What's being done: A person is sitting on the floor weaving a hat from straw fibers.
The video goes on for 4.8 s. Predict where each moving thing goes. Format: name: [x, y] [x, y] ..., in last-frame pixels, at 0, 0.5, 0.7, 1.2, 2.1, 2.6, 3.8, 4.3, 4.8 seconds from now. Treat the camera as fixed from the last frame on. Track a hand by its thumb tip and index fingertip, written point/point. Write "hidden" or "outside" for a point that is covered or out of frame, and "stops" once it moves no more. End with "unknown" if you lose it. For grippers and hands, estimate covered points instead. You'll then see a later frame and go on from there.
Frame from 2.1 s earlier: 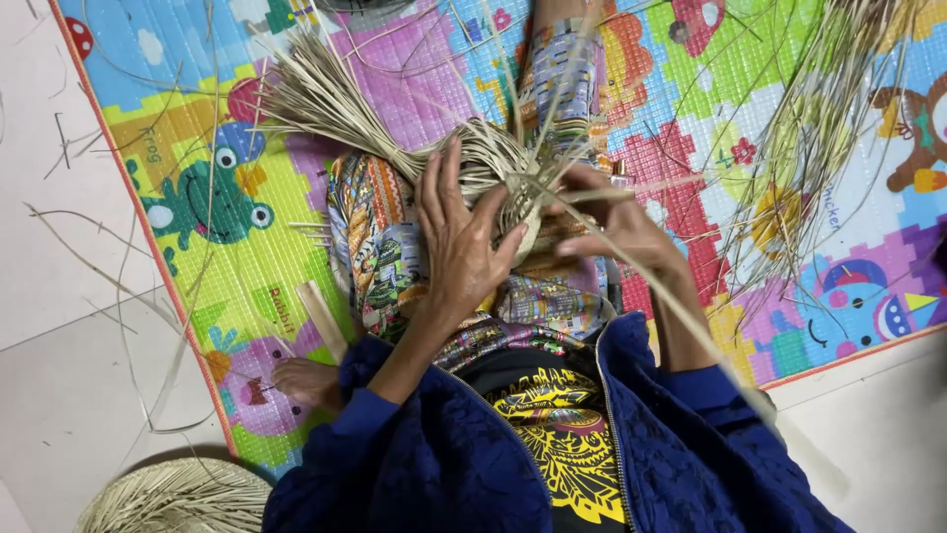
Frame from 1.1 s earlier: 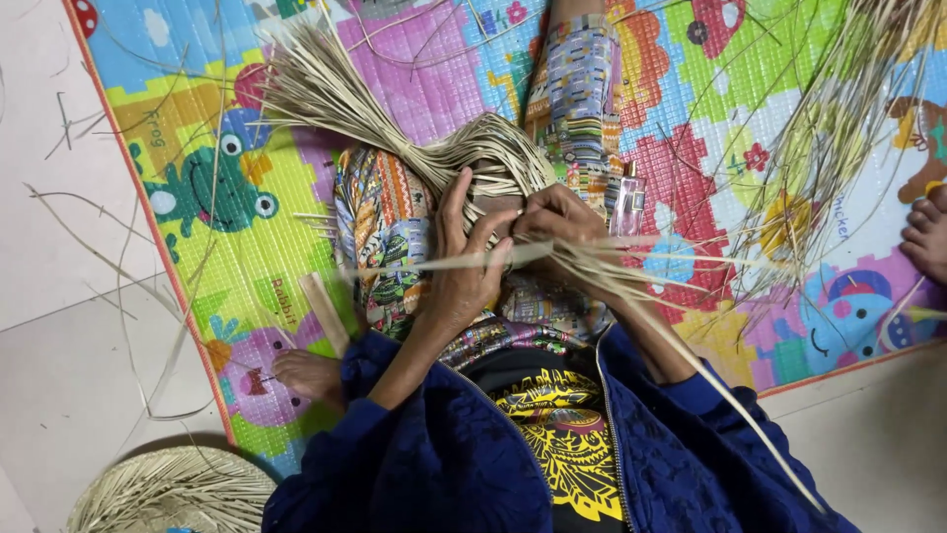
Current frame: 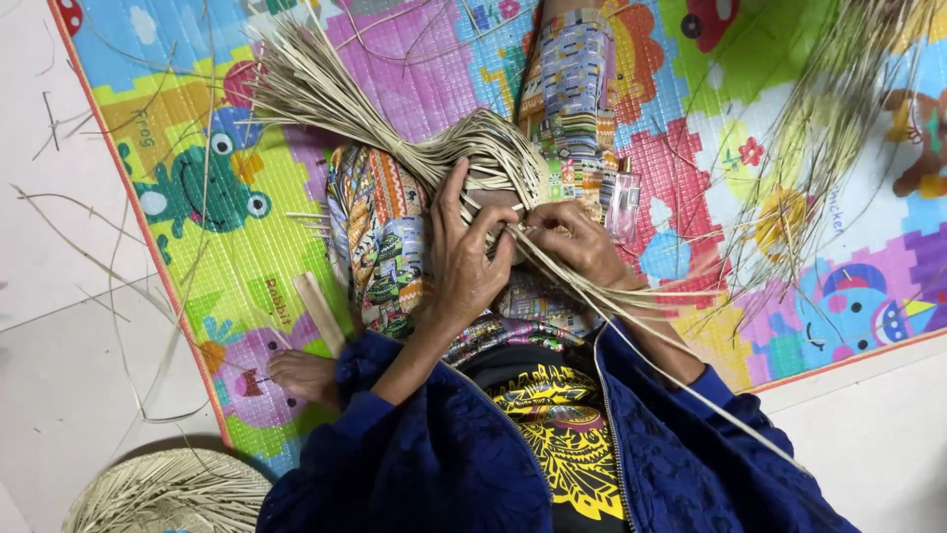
left hand: [508, 229]/[511, 224] [510, 226]/[512, 222] [515, 224]/[512, 221] [520, 220]/[515, 220] [528, 217]/[516, 213] [491, 128]/[483, 130] [535, 258]/[533, 253] [522, 235]/[527, 227] [534, 228]/[530, 218]
right hand: [523, 245]/[526, 237] [534, 236]/[530, 218] [530, 252]/[534, 236] [545, 234]/[539, 214] [537, 246]/[535, 234] [615, 268]/[609, 269] [527, 216]/[528, 209] [530, 218]/[534, 215] [543, 217]/[545, 226]

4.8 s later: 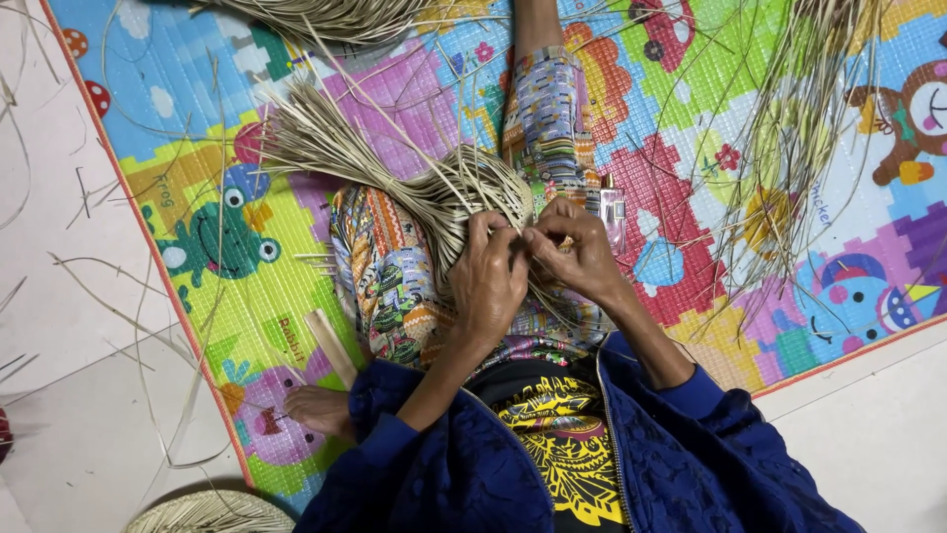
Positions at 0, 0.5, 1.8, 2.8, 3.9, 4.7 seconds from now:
left hand: [521, 248]/[515, 239] [520, 243]/[516, 245] [496, 306]/[496, 314] [438, 287]/[437, 297] [427, 288]/[426, 287] [286, 168]/[279, 186]
right hand: [528, 237]/[531, 245] [528, 225]/[524, 224] [521, 240]/[514, 234] [517, 239]/[512, 232] [430, 286]/[444, 285] [430, 280]/[445, 278]

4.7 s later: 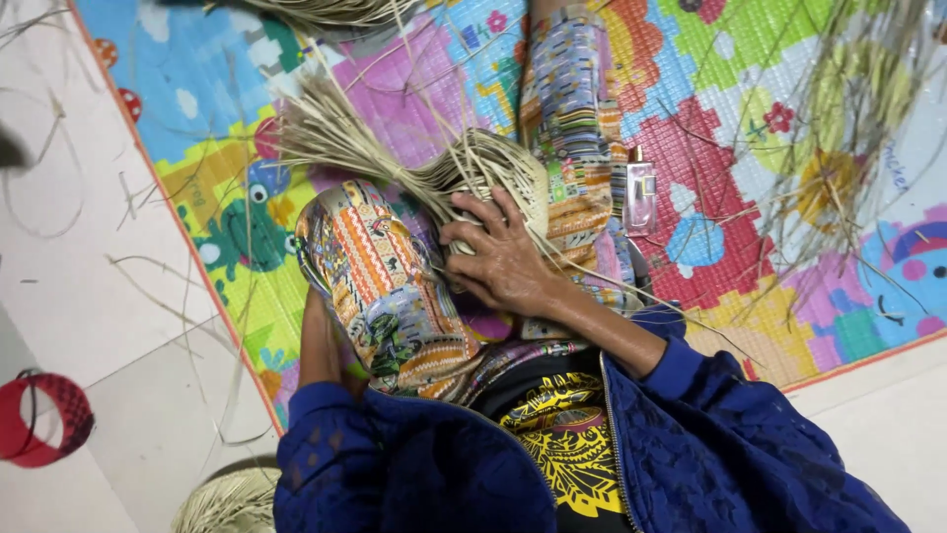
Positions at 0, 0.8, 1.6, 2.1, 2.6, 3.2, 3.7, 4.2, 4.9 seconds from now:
left hand: [312, 162]/[305, 180] [332, 231]/[326, 228] [468, 196]/[459, 176] [484, 179]/[458, 151] [469, 164]/[463, 165] [510, 174]/[484, 184] [503, 187]/[494, 190] [690, 366]/[699, 290] [500, 235]/[465, 184]
right hand: [441, 271]/[457, 268] [432, 275]/[438, 274] [519, 262]/[536, 215] [523, 242]/[532, 196] [521, 239]/[536, 201] [513, 241]/[515, 190] [510, 240]/[514, 196] [518, 211]/[529, 189] [512, 210]/[507, 223]

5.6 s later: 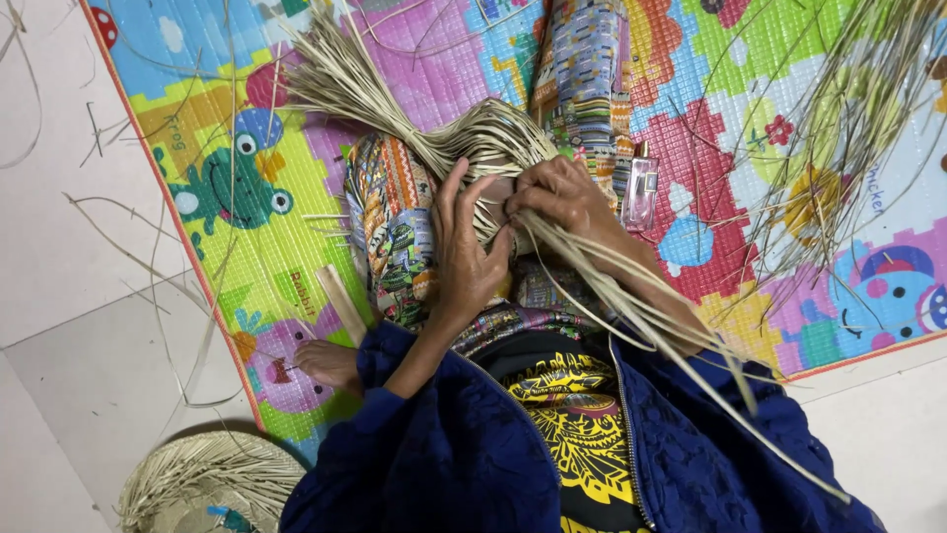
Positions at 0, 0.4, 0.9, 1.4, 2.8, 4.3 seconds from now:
left hand: [506, 224]/[495, 178] [504, 218]/[491, 176] [507, 215]/[496, 183] [511, 213]/[505, 207] [515, 215]/[507, 206] [517, 210]/[520, 212]
right hand: [511, 219]/[511, 209] [520, 238]/[520, 236] [526, 200]/[517, 187] [523, 216]/[521, 201] [520, 210]/[518, 201] [538, 231]/[538, 219]

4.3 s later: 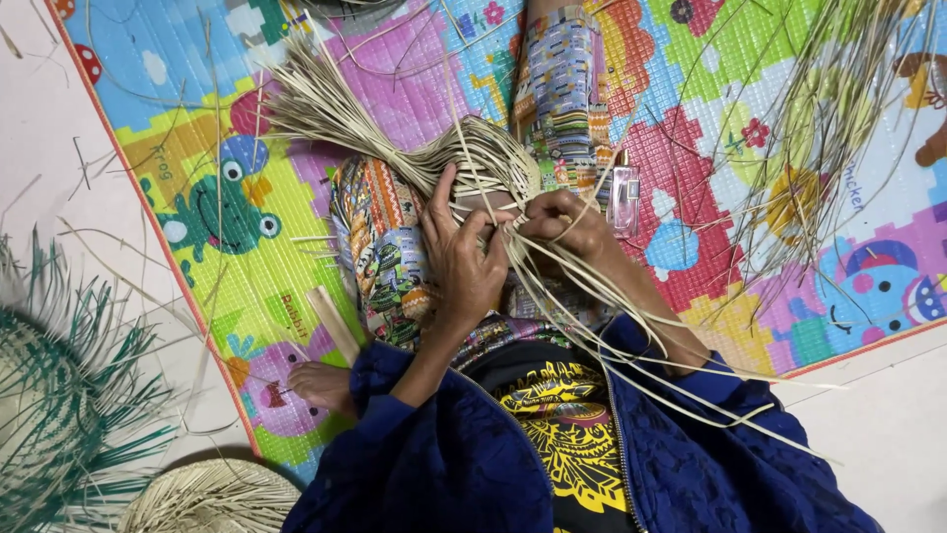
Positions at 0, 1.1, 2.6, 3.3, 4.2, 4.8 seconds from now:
left hand: [503, 221]/[506, 222] [514, 217]/[501, 212] [404, 85]/[394, 92] [544, 276]/[543, 259] [534, 264]/[531, 259] [535, 263]/[531, 259]
right hand: [525, 240]/[524, 229] [523, 208]/[519, 203] [715, 300]/[730, 307] [518, 220]/[526, 212] [528, 216]/[528, 212] [516, 218]/[522, 213]

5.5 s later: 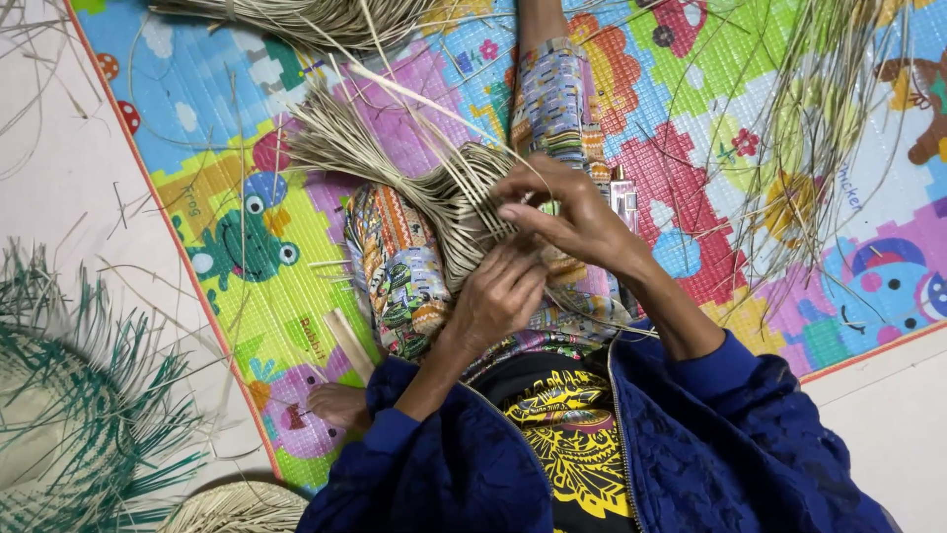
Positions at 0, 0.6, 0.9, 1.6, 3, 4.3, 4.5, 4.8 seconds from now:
left hand: [545, 272]/[545, 263] [505, 233]/[503, 230] [481, 268]/[477, 270] [451, 288]/[444, 288] [345, 287]/[345, 287] [443, 173]/[446, 169] [452, 184]/[449, 179] [490, 168]/[455, 171]
right hand: [506, 211]/[496, 191] [534, 241]/[524, 226] [528, 239]/[523, 229] [518, 226]/[523, 218] [439, 270]/[454, 268] [523, 243]/[526, 207] [525, 202]/[529, 210] [517, 215]/[505, 194]

